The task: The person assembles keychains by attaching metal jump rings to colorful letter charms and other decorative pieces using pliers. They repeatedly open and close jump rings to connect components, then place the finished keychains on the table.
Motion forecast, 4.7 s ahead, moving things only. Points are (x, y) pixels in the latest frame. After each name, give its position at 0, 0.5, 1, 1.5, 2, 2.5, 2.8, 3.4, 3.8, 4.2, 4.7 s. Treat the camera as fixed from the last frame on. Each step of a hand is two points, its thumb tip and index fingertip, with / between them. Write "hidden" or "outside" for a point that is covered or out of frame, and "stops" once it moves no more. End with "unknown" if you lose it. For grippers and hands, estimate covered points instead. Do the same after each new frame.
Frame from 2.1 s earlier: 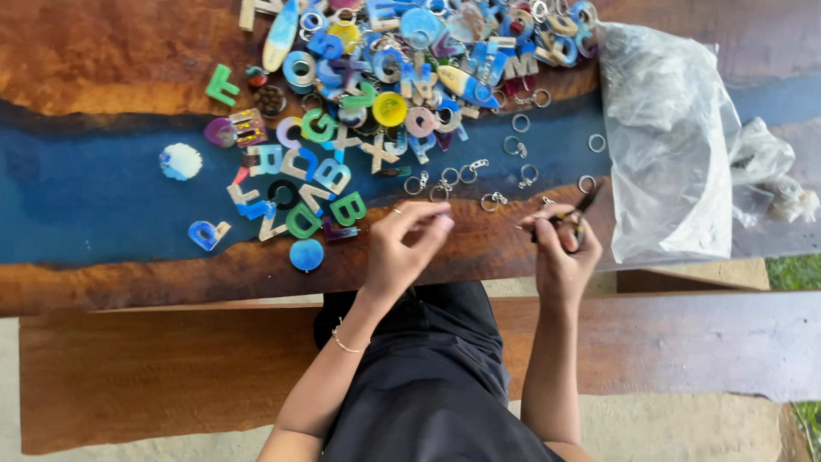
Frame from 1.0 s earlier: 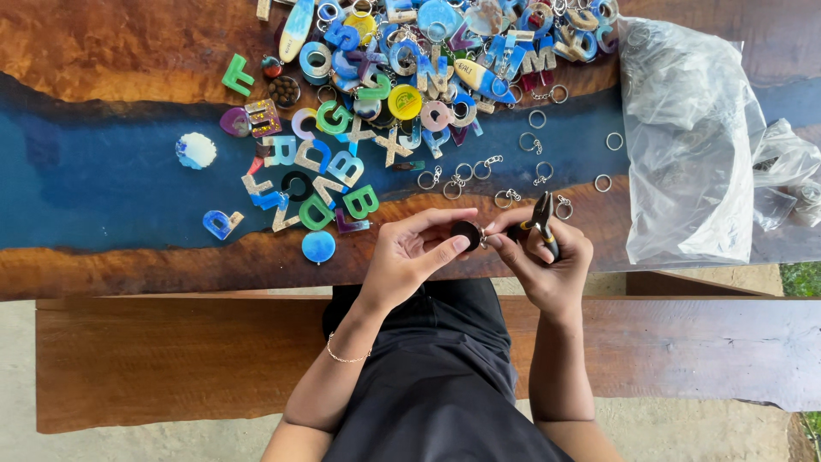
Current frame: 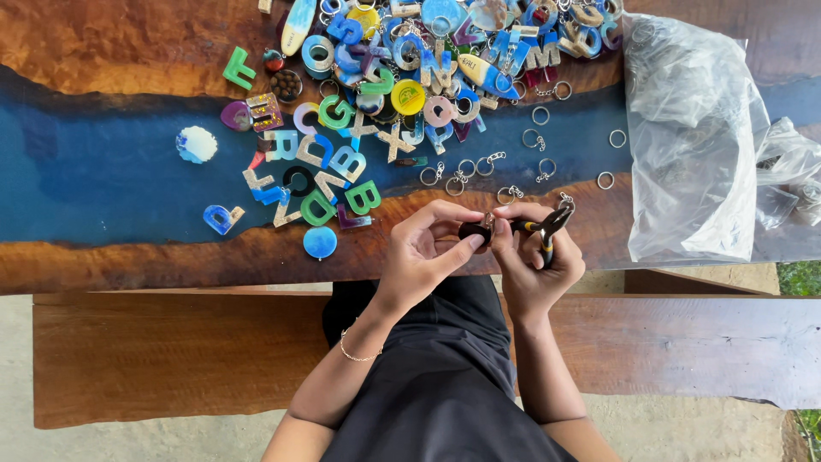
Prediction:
black-handled pliers: (546, 228) (544, 231) (512, 229) (506, 236) (510, 212) (493, 219) (491, 219) (491, 221) (491, 221) (488, 220) (513, 211)
dark round charm: (475, 234) (474, 232) (466, 221) (459, 222) (467, 219) (457, 212) (456, 212) (459, 217) (459, 218) (457, 216) (467, 212)
left hand: (484, 242)/(483, 213) (483, 238)/(480, 215) (472, 214)/(469, 214) (468, 219)/(467, 220) (463, 216)/(462, 214) (451, 203)/(453, 205) (452, 205)/(454, 205) (453, 203)/(453, 210) (450, 203)/(452, 210) (447, 202)/(450, 209) (450, 203)/(452, 199)
right hand: (496, 214)/(511, 257) (495, 210)/(520, 266) (481, 205)/(497, 255) (472, 218)/(511, 256) (511, 217)/(487, 229) (494, 227)/(490, 239) (487, 232)/(497, 240) (489, 230)/(500, 242) (494, 228)/(507, 246) (492, 226)/(503, 243) (469, 232)/(482, 213)

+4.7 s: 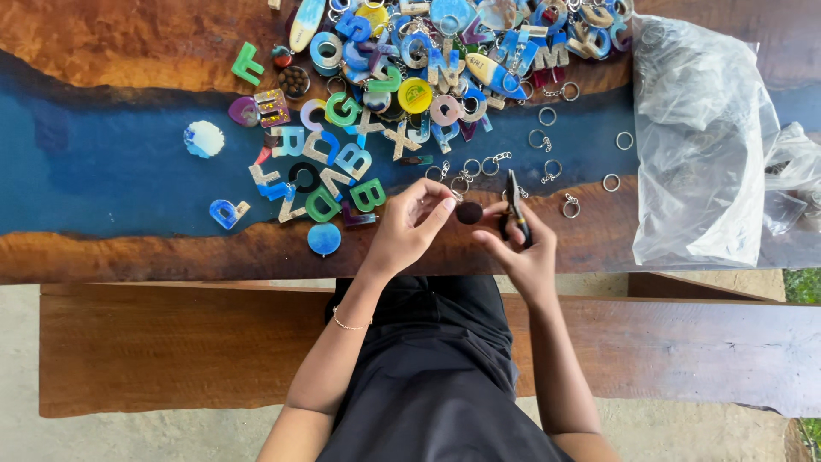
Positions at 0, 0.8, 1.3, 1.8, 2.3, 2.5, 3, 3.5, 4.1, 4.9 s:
black-handled pliers: (516, 212) (496, 243) (507, 230) (498, 235) (499, 234) (497, 233) (510, 229) (508, 225) (508, 224) (625, 232)
dark round charm: (470, 212) (445, 204) (448, 122) (451, 27) hidden hidden hidden hidden hidden hidden
blue and cream letter Z: (290, 204) (290, 204) (290, 204) (290, 204) (290, 204) (290, 204) (290, 204) (290, 204) (289, 208) (466, 225)
blue and cream letter P: (227, 213) (227, 213) (227, 213) (227, 213) (227, 213) (227, 213) (227, 213) (238, 216) (244, 212) (253, 207)
left hand: (453, 203)/(455, 199) (429, 186)/(447, 162) (450, 175)/(454, 140) (448, 10)/outside outside (441, 2)/outside (199, 88)/(214, 88) (243, 233)/(228, 195) (292, 224)/(278, 220) (472, 242)/(457, 226)
right hand: (472, 232)/(485, 213) (481, 230)/(496, 260) (495, 222)/(506, 258) (491, 227)/(501, 255) (493, 228)/(503, 256) (491, 228)/(501, 256) (499, 222)/(503, 255) (493, 220)/(505, 257) (493, 220)/(504, 256) (605, 226)/(594, 225)

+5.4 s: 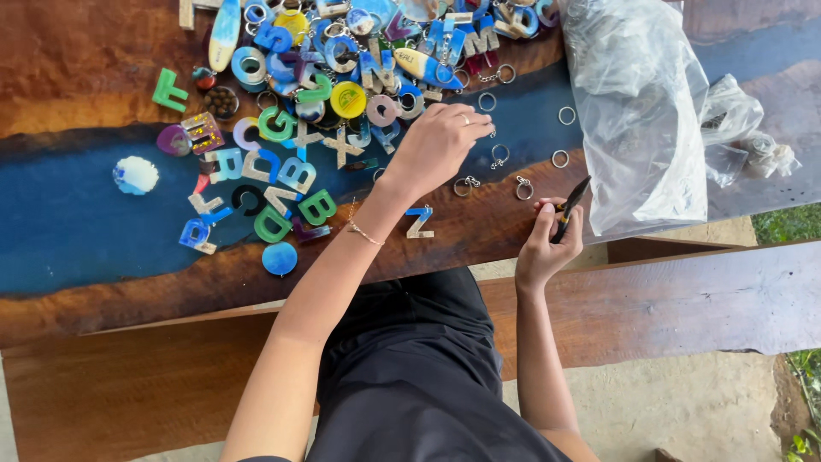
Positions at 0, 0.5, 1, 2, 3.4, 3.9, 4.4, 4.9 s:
black-handled pliers: (567, 208) (568, 207) (576, 204) (467, 223) (515, 178) (499, 159) (499, 167) (499, 167)
metal key ring with chain: (499, 155) (498, 155) (457, 164) (417, 207) (456, 210) stops
metal key ring with chain: (490, 131) (470, 130) (451, 130) stops
metal key ring with chain: (410, 181) (410, 181) (410, 181) (410, 181) (410, 181) (410, 181) (387, 210) hidden
metal key ring with chain: (380, 175) (380, 175) (380, 175) (380, 175) (380, 175) (380, 175) (380, 175) (382, 208)
left hand: (470, 141)/(485, 134) (484, 160)/(490, 156) (453, 154)/(459, 149) (405, 200)/(409, 196) (343, 185)/(352, 185) (376, 217)/(383, 214) (361, 224)/(381, 207) (361, 216)/(358, 204)
right hand: (548, 202)/(535, 211) (549, 201)/(537, 210) (549, 201)/(542, 199) (429, 220)/(464, 253) (517, 195)/(516, 212) (482, 179)/(498, 181) (493, 188)/(492, 189) (469, 192)/(470, 196)

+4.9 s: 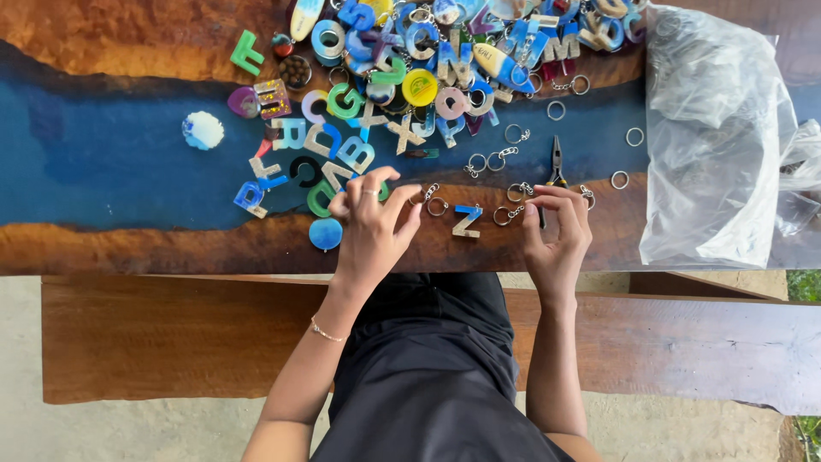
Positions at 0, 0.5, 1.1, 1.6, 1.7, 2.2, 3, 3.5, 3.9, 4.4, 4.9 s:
left hand: (414, 208)/(414, 195) (434, 188)/(434, 193) (444, 187)/(448, 187) (444, 187)/(448, 189) (444, 189)/(448, 190) (442, 189)/(446, 191) (442, 181)/(448, 181) (443, 177)/(449, 177) (443, 178)/(449, 178) (442, 178)/(448, 178) (442, 188)/(452, 184)
right hand: (530, 202)/(531, 206) (719, 292)/(698, 284) (703, 181)/(697, 172) (676, 188)/(682, 198) (673, 186)/(674, 195) (677, 218)/(684, 211) (543, 173)/(541, 162) (540, 169)/(543, 158) (539, 169)/(539, 166) stops

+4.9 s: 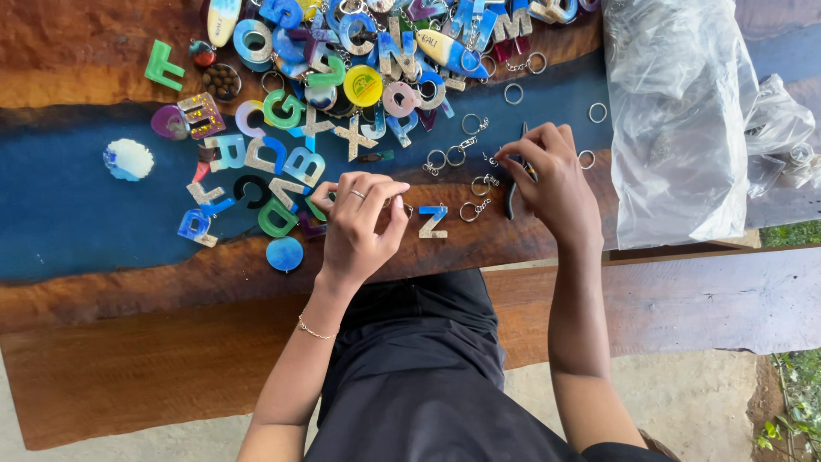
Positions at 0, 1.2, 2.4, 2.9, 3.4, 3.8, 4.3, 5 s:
blue and cream letter Z: (432, 222) (441, 220) (446, 226) (520, 253) (505, 242) (505, 241) (503, 241) (452, 229)
left hand: (399, 199)/(409, 194) (446, 234)/(446, 217) (447, 236)/(449, 229) (480, 213)/(479, 206) (480, 205)/(475, 207) (482, 200)/(474, 202) (482, 197)/(473, 201) (453, 219)/(449, 222)
right hand: (506, 164)/(502, 159) (457, 216)/(458, 219) (462, 224)/(460, 225) (538, 251)/(536, 256) (525, 243)/(524, 246) (526, 242)/(524, 246) (524, 242)/(521, 246) (460, 224)/(462, 228)

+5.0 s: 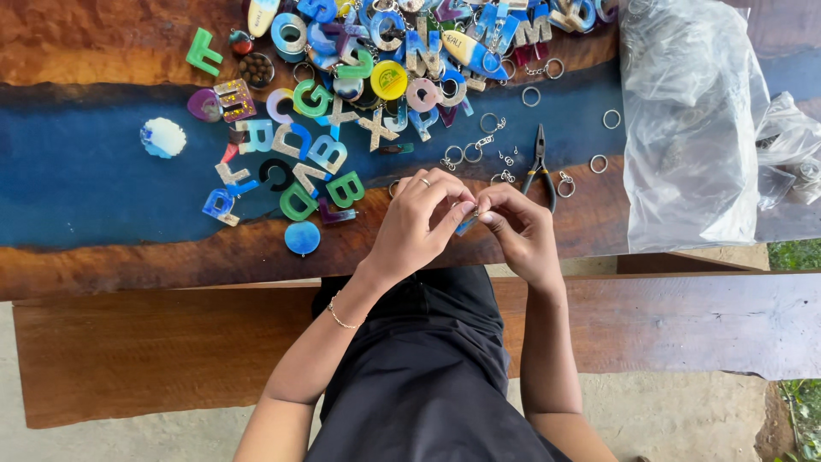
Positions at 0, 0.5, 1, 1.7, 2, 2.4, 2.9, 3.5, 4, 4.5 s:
black-handled pliers: (540, 167) (540, 167) (540, 167) (540, 167) (540, 167) (540, 171) (528, 197) (488, 208) (475, 209) (501, 207)
blue and cream letter Z: (467, 222) (466, 222) (468, 207) (463, 222) (462, 213) (449, 196) (447, 197) (449, 200) (448, 196) (445, 189)
left hand: (472, 205)/(468, 207) (469, 206)/(464, 206) (464, 211)/(461, 210) (461, 209)/(457, 211) (461, 214)/(458, 213) (449, 197)/(446, 199) (446, 194)/(446, 198) (444, 193)/(446, 197) (443, 192)/(448, 196) (437, 183)/(439, 187)
right hand: (478, 212)/(479, 216) (479, 206)/(479, 212) (474, 206)/(475, 212) (469, 211)/(471, 212) (475, 208)/(477, 211) (517, 193)/(539, 208) (541, 219)/(535, 236) (485, 247)/(493, 240) (480, 244)/(487, 240) (502, 232)/(498, 241)

